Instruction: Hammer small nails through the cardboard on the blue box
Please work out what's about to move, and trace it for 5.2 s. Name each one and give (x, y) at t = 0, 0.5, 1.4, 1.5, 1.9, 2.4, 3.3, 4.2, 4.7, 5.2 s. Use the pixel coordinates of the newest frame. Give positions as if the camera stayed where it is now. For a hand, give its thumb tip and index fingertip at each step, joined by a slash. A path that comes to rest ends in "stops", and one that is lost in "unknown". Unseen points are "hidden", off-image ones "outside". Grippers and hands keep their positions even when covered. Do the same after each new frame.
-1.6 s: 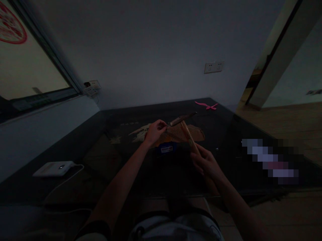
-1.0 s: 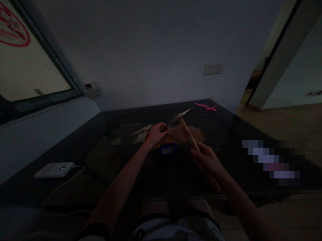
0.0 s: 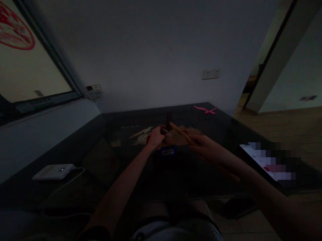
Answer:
wooden-handled hammer: (189, 139) (188, 138) (183, 140) (182, 141) (180, 143) (181, 141) (186, 142) (189, 138) (191, 140) (194, 145)
left hand: (168, 135)/(167, 129) (168, 135)/(166, 128) (162, 136)/(161, 129) (162, 136)/(161, 129) (163, 136)/(161, 131) (162, 137)/(162, 133) (165, 137)/(165, 134) (165, 137)/(165, 135) (166, 138)/(166, 131) (161, 162)/(163, 160)
right hand: (189, 148)/(181, 141) (188, 148)/(180, 139) (182, 149)/(176, 144) (181, 149)/(176, 146) (180, 150)/(174, 146) (182, 151)/(176, 147) (187, 150)/(179, 145) (188, 146)/(182, 141) (193, 152)/(189, 142) (195, 158)/(190, 147)

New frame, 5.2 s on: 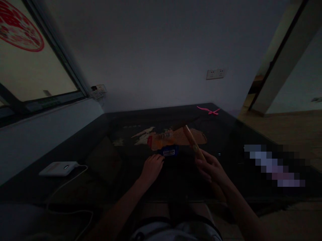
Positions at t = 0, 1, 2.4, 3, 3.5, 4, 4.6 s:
wooden-handled hammer: (196, 147) (196, 146) (194, 141) (193, 135) (192, 138) (191, 141) (192, 137)
small metal nail: hidden (166, 137) (170, 132) (171, 133) (171, 133) (170, 136) (170, 133)
left hand: (162, 162)/(165, 160) (166, 140)/(167, 138) (171, 135)/(171, 133) (172, 136)/(171, 133) (171, 136)/(170, 132) stops
right hand: (197, 160)/(191, 148) (197, 159)/(192, 147) (194, 153)/(191, 142) (191, 145)/(182, 138) stops

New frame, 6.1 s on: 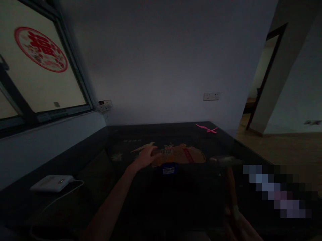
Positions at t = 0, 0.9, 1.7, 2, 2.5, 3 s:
wooden-handled hammer: (233, 193) (247, 208) (221, 184) (208, 170) (208, 165) (204, 164)
brown cardboard piece with red stripes: (178, 155) (180, 153) (203, 138) (208, 139) (208, 140) (206, 141)
small blue box: (169, 169) (170, 168) (194, 149) (199, 150) stops
left hand: (160, 154)/(158, 148) (166, 165)/(163, 151) (192, 147)/(187, 139) (196, 147)/(191, 139) (198, 147)/(191, 135) (168, 156)/(168, 156)
right hand: (237, 219)/(218, 202) (253, 226)/(244, 209) (224, 188)/(222, 185) (211, 174)/(210, 171) (206, 167)/(205, 164) (206, 166)/(205, 164)

